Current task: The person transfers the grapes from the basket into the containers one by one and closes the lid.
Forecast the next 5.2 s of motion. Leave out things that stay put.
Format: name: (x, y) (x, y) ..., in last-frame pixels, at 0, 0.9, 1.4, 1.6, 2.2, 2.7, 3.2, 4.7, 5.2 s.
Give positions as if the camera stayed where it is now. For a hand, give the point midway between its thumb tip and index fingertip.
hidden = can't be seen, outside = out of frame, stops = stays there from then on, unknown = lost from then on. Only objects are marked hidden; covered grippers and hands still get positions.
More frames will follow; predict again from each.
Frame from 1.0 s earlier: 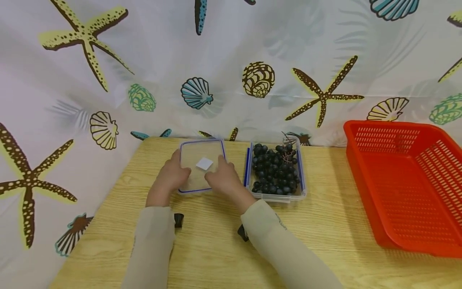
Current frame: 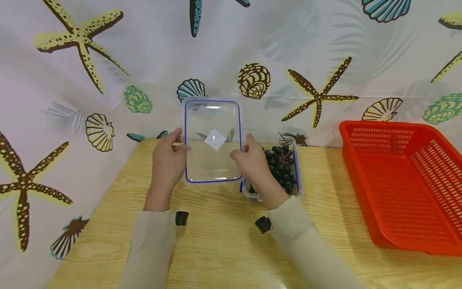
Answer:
clear plastic lid with blue rim: (213, 140) (230, 124) (257, 134) (269, 133) (280, 152) (276, 159) (274, 161) stops
left hand: (176, 137) (190, 130) (208, 134) (221, 137) (242, 150) (242, 154) (240, 159) (242, 166) (242, 166)
right hand: (228, 142) (253, 135) (276, 134) (280, 136) (283, 151) (278, 156) (276, 159) (277, 163) (283, 164)

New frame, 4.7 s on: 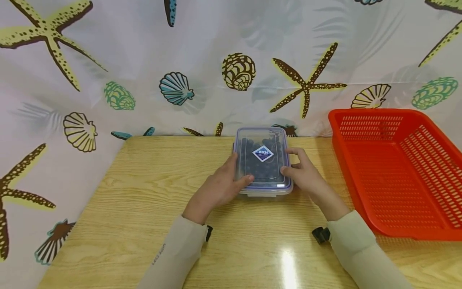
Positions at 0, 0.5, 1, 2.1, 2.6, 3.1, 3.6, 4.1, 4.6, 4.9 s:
right hand: (267, 157) (273, 157) (269, 155) (268, 151) (268, 150) (262, 148) (256, 150) unknown

